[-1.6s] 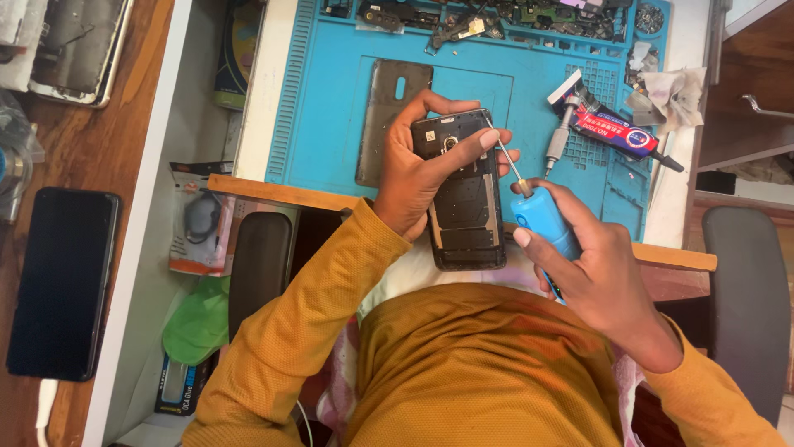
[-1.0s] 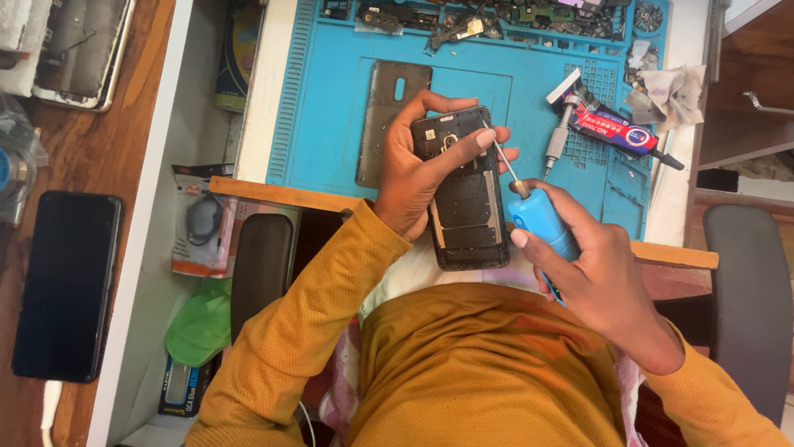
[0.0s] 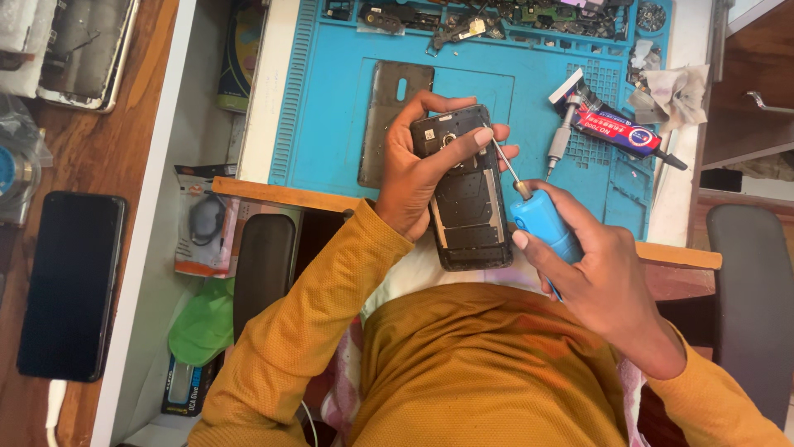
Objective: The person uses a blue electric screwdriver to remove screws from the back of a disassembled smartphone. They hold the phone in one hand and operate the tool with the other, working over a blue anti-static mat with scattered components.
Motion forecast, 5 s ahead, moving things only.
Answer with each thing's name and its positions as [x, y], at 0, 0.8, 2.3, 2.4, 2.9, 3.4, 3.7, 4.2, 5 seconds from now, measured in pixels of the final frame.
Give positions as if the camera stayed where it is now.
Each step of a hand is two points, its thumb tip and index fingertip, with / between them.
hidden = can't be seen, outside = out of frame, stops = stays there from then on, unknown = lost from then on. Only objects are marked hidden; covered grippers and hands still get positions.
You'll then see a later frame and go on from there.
black smartphone with back cover removed: [463, 189] [460, 182] [468, 188] [466, 188] [461, 175] [465, 182] [507, 203] [492, 198] [477, 189]
blue electric screwdriver: [547, 233] [538, 241] [549, 231] [548, 232] [543, 246] [581, 236] [639, 218] [613, 224] [490, 327]
left hand: [484, 137]/[469, 110] [484, 143]/[464, 104] [492, 142]/[470, 109] [490, 143]/[469, 109] [482, 136]/[454, 99] [362, 104]/[457, 85] [418, 101]/[527, 91] [474, 155]/[526, 152] [483, 147]/[533, 108]
right hand: [519, 240]/[522, 190] [509, 241]/[516, 187] [518, 233]/[530, 173] [517, 233]/[530, 174] [516, 249]/[524, 192] [522, 245]/[572, 182] [586, 215]/[630, 145] [589, 221]/[609, 180] [468, 323]/[447, 292]

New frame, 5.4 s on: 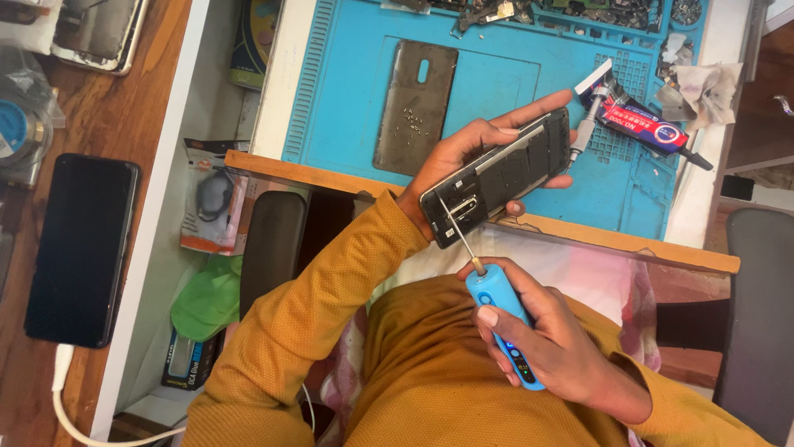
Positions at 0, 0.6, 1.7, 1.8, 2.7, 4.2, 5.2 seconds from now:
blue electric screwdriver: [502, 317] [521, 299] [520, 292] [522, 291] [517, 301] [530, 289] [531, 285]
right hand: [481, 309]/[459, 278] [496, 292]/[483, 253] [494, 292]/[477, 250] [498, 290]/[480, 246] [492, 301]/[471, 255] [502, 288]/[486, 243] [502, 285]/[487, 240]

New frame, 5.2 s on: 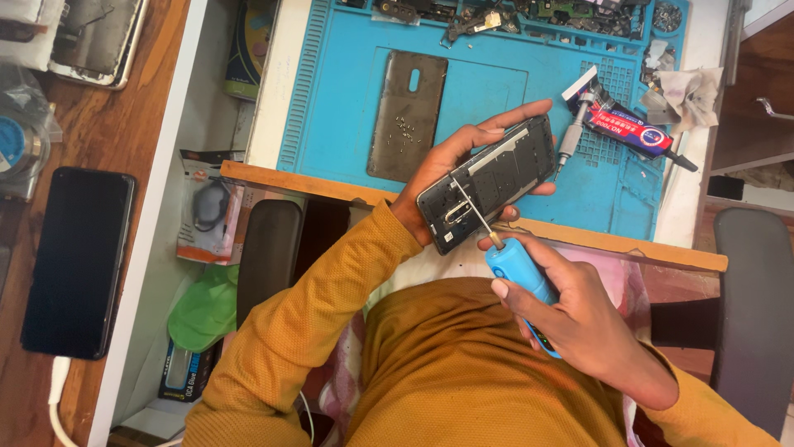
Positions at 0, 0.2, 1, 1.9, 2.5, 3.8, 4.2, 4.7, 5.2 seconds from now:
black smartphone with back cover removed: [488, 183] [488, 183] [488, 185] [488, 185] [488, 184] [489, 186] [489, 185] [488, 183] [458, 141]
blue electric screwdriver: [524, 286] [523, 285] [523, 279] [522, 280] [522, 279] [527, 275] [527, 275] [528, 275] [523, 315]
left hand: [496, 129]/[547, 103] [494, 131]/[544, 106] [496, 136]/[545, 107] [494, 133]/[544, 107] [492, 134]/[541, 107] [491, 133]/[541, 106] [492, 133]/[545, 105] [491, 133]/[541, 106] [452, 107]/[470, 38]
right hand: [495, 286]/[480, 243] [495, 285]/[480, 240] [494, 283]/[487, 239] [494, 286]/[484, 242] [495, 286]/[485, 240] [499, 279]/[492, 238] [499, 278]/[491, 237] [502, 278]/[494, 237] [501, 308]/[464, 268]

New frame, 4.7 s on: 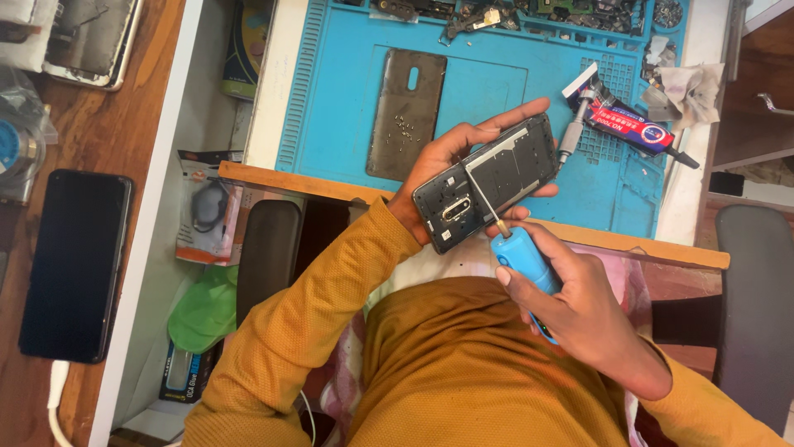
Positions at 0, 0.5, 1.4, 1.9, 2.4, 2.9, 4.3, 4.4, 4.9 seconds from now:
black smartphone with back cover removed: [486, 181] [456, 139] [425, 136] [423, 138] [421, 143] [429, 147] [448, 160] [449, 161] [467, 187]
blue electric screwdriver: [527, 273] [522, 314] [521, 331] [515, 335] [510, 333] [509, 327] [504, 314] [506, 312] [515, 296]
left hand: [490, 131]/[540, 103] [450, 104]/[468, 35] [406, 114]/[407, 36] [400, 102]/[399, 35] [394, 105]/[398, 46] [398, 112]/[413, 59] [415, 124]/[437, 80] [416, 122]/[441, 78] [474, 114]/[527, 111]
right hand: [501, 276]/[493, 235] [500, 306]/[463, 266] [497, 325]/[459, 295] [488, 330]/[455, 298] [484, 324]/[451, 296] [484, 318]/[454, 294] [485, 307]/[460, 290] [486, 305]/[461, 286] [493, 311]/[471, 269]

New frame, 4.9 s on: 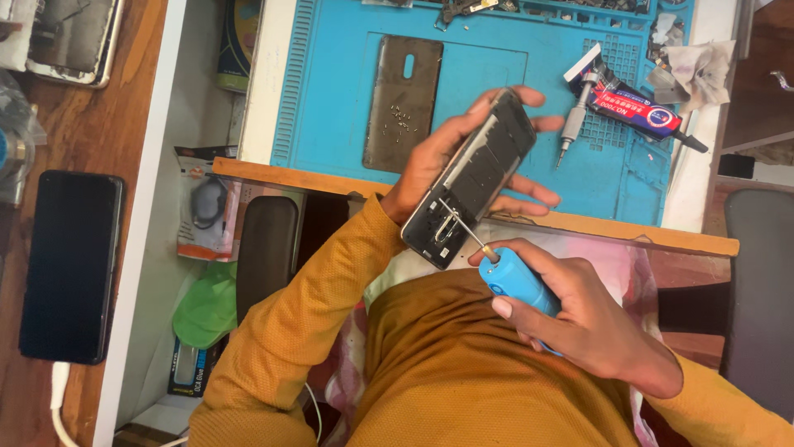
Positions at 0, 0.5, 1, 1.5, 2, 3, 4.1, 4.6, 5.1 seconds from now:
black smartphone with back cover removed: [470, 179] [479, 185] [479, 185] [477, 184] [478, 184] [446, 142] [449, 171] [460, 172] [474, 195]
blue electric screwdriver: [521, 291] [515, 290] [522, 285] [515, 290] [524, 281] [521, 321] [511, 319] [526, 304] [513, 291]
left hand: [477, 102]/[533, 97] [499, 110]/[554, 124] [498, 113]/[547, 126] [492, 105]/[549, 120] [493, 107]/[548, 122] [409, 74]/[454, 34] [406, 120]/[450, 93] [433, 99]/[466, 87] [483, 108]/[526, 128]
right hand: [498, 306]/[475, 263] [493, 299]/[479, 267] [498, 285]/[485, 253] [491, 294]/[478, 268] [500, 283]/[486, 259] [500, 314]/[463, 280] [489, 314]/[462, 292] [509, 298]/[483, 272] [491, 306]/[478, 267]

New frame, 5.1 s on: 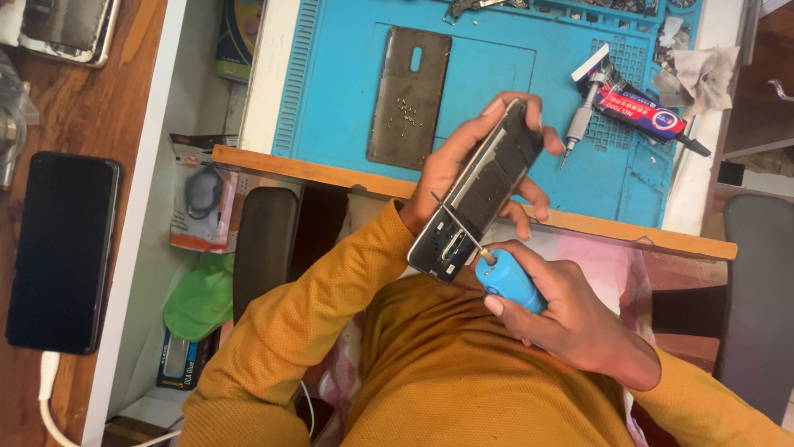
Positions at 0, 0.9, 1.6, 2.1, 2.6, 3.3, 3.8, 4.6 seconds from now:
black smartphone with back cover removed: [476, 189] [473, 184] [472, 185] [473, 184] [477, 176] [443, 151] [444, 163] [453, 173]
blue electric screwdriver: [512, 287] [525, 270] [522, 273] [527, 268] [529, 289] [512, 332] [509, 329] [525, 314]
left hand: [489, 99]/[532, 122] [482, 96]/[525, 110] [485, 100]/[522, 115] [482, 97]/[521, 114] [475, 85]/[527, 99] [408, 82]/[454, 67] [410, 95]/[450, 85] [426, 98]/[464, 92]
right hand: [490, 302]/[478, 262] [502, 277]/[495, 244] [499, 284]/[491, 247] [502, 275]/[496, 235] [506, 289]/[482, 252] [488, 328]/[460, 301] [488, 324]/[463, 299] [509, 310]/[477, 279]

